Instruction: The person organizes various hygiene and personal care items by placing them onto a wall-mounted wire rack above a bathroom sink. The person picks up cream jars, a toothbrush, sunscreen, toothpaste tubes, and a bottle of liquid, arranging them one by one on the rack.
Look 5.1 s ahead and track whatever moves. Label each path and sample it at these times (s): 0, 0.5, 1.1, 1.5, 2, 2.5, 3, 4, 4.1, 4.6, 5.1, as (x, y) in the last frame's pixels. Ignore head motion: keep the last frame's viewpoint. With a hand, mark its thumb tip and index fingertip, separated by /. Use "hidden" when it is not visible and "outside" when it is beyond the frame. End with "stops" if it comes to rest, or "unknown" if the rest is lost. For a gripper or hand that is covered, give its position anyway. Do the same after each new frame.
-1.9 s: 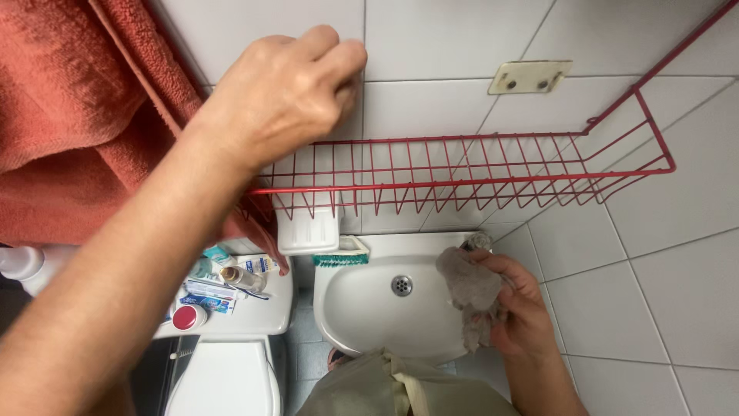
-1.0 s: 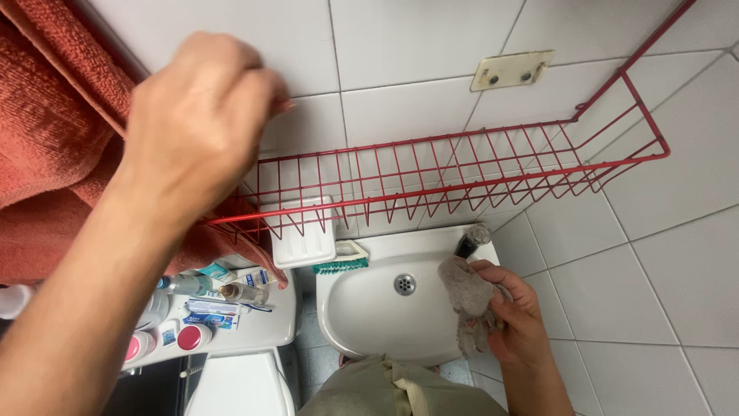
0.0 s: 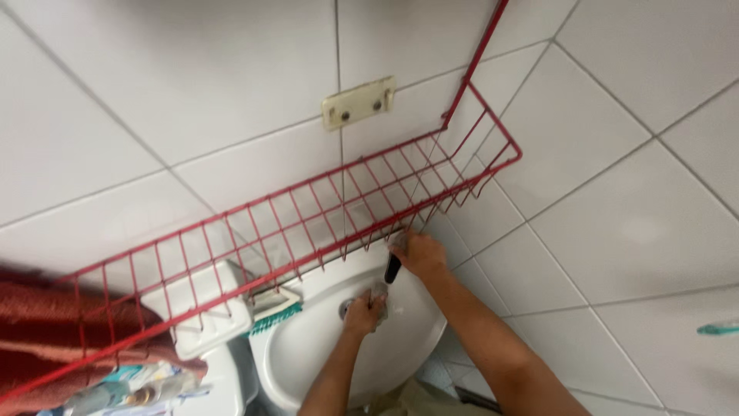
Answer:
grey cleaning cloth: (378, 305) (391, 289) (386, 290) (376, 296) (368, 293) (388, 281) (378, 280) (383, 285) (384, 286) (390, 275) (380, 291)
left hand: (383, 296)/(376, 301) (396, 275)/(386, 281) (376, 285)/(372, 282) (370, 287)/(370, 283) (351, 305)/(348, 296) (380, 289)/(380, 271) (388, 300)/(374, 265) (377, 283)/(375, 275) (374, 279)/(376, 270) (401, 284)/(388, 266) (389, 307)/(382, 290)
right hand: (396, 248)/(412, 231) (404, 251)/(397, 248) (404, 268)/(407, 260) (374, 302)/(374, 273) (377, 291)/(379, 276) (397, 285)/(396, 277) (383, 291)/(382, 271) (374, 294)/(376, 284) (376, 295)/(376, 282) (404, 254)/(394, 245) (397, 239)/(404, 221)

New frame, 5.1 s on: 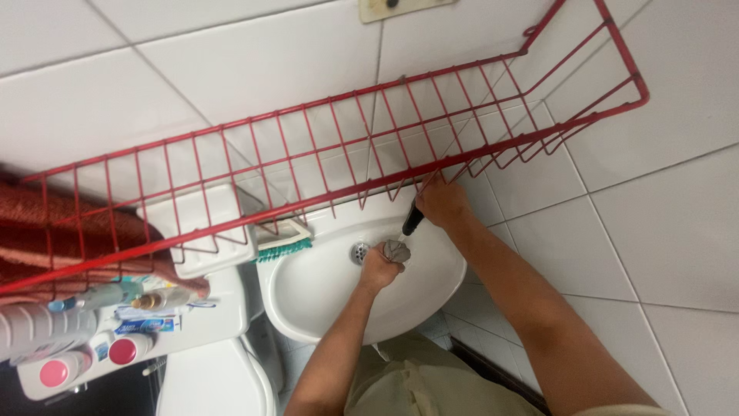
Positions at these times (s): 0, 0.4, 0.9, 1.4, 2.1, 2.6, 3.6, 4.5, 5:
grey cleaning cloth: (395, 251) (367, 261) (363, 257) (370, 250) hidden hidden hidden (369, 286) (366, 292)
clear faucet knob: (430, 190) (420, 193) (418, 201) (429, 205) stops
left hand: (403, 268)/(398, 250) (374, 275)/(371, 258) (369, 275)/(367, 258) (376, 283)/(374, 267) (364, 261)/(359, 257) (366, 297)/(369, 285) (360, 283)/(357, 278) (369, 293)/(366, 286) (364, 294)/(360, 288)
right hand: (420, 198)/(430, 180) (414, 192)/(422, 204) (409, 221)/(423, 187) (369, 262)/(372, 257) (370, 271)/(369, 265) (364, 277)/(358, 263) (367, 288)/(365, 270) (374, 302)/(374, 282) (372, 303)/(367, 284)

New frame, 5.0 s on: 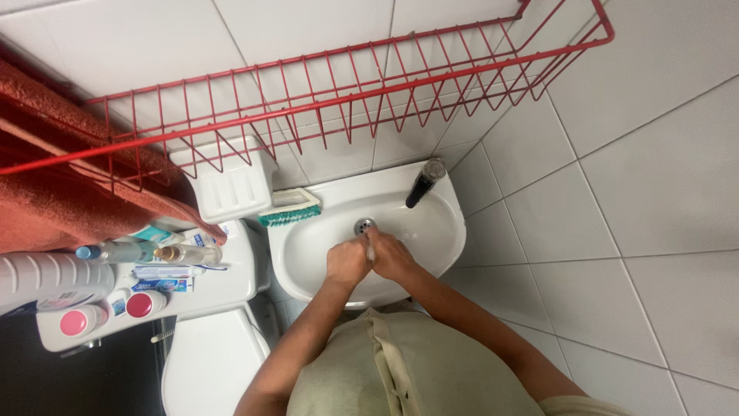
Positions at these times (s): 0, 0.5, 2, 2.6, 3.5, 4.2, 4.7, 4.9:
grey cleaning cloth: (368, 247) (364, 236) (308, 258) (300, 269) stops
white cream jar with dark red lid: (144, 304) (144, 304) (144, 304) (144, 304) (142, 290) (151, 305) (169, 296) (200, 292)
left hand: (367, 251)/(363, 245) (363, 257)/(351, 242) (295, 268)/(279, 267) (340, 284)/(344, 267) (173, 303)/(131, 291) (171, 311)/(135, 294) (186, 325)/(136, 273) (205, 325)/(152, 258)
right hand: (373, 259)/(370, 242) (366, 236)/(369, 232) (431, 175)/(425, 156) (389, 245)/(371, 238) (229, 314)/(217, 304) (223, 305)/(217, 294) (179, 329)/(175, 254) (216, 328)/(213, 239)

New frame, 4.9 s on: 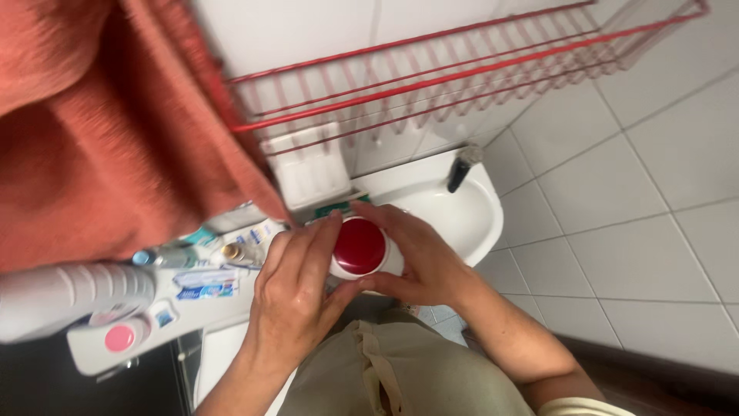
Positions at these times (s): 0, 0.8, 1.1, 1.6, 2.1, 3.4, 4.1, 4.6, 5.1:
white cream jar with dark red lid: (361, 248) outside outside (563, 24) (567, 21) (606, 7) stops
white cream jar with pink lid: (125, 336) (125, 336) (125, 336) (125, 336) (125, 336) (125, 336) (125, 336) (129, 333) (148, 329)
left hand: (356, 283)/(333, 212) outside (621, 11)/outside (592, 29)/outside (615, 1)/outside (418, 249)/(409, 232) (262, 331)/(252, 329) (161, 331)/(118, 333) (173, 324)/(137, 328)
right hand: (362, 287)/(358, 204) outside outside (635, 34)/outside (642, 9)/outside (519, 173)/(520, 158) (264, 332)/(253, 327) (201, 356)/(188, 353) (224, 333)/(215, 332)

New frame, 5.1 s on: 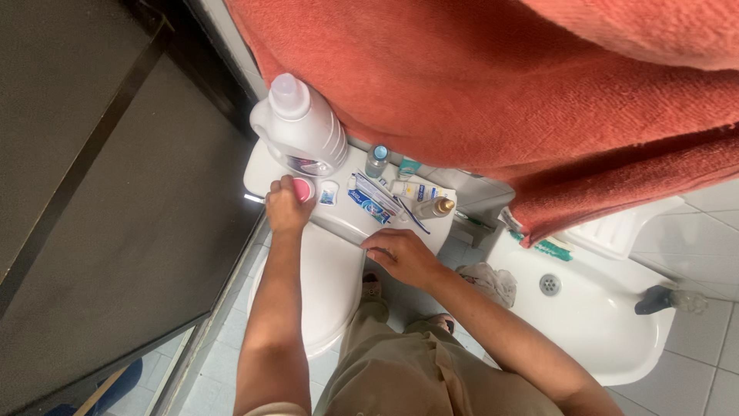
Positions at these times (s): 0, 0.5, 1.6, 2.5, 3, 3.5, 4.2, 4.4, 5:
white cream jar with pink lid: (300, 190) (394, 233) outside outside outside outside outside outside outside
left hand: (313, 200)/(291, 180) (407, 255)/(392, 209) unknown
right hand: (371, 255)/(365, 247) (400, 262)/(393, 205) unknown

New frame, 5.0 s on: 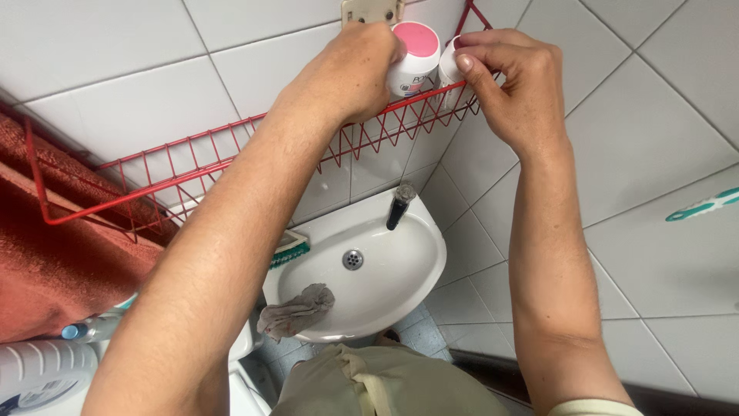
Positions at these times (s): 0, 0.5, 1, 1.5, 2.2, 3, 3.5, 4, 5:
blue and white toothbrush: hidden hidden (195, 327) (195, 327) (195, 327) (194, 321) (195, 322) (183, 351) (127, 256)
left hand: (376, 86)/(392, 66) (379, 69)/(392, 39) (348, 264)/(347, 239) (292, 312)/(287, 291) (244, 378)/(238, 360) (218, 406)/(211, 394) (207, 414)/(201, 403) (188, 358)/(189, 352) (180, 250)/(177, 242)
right hand: (463, 55)/(458, 53) (474, 69)/(474, 58) (365, 244)/(362, 222) (305, 299)/(294, 289) (245, 364)/(236, 359) (225, 324)/(226, 313) (227, 324)/(229, 320) (232, 344)/(230, 339) (212, 240)/(191, 232)

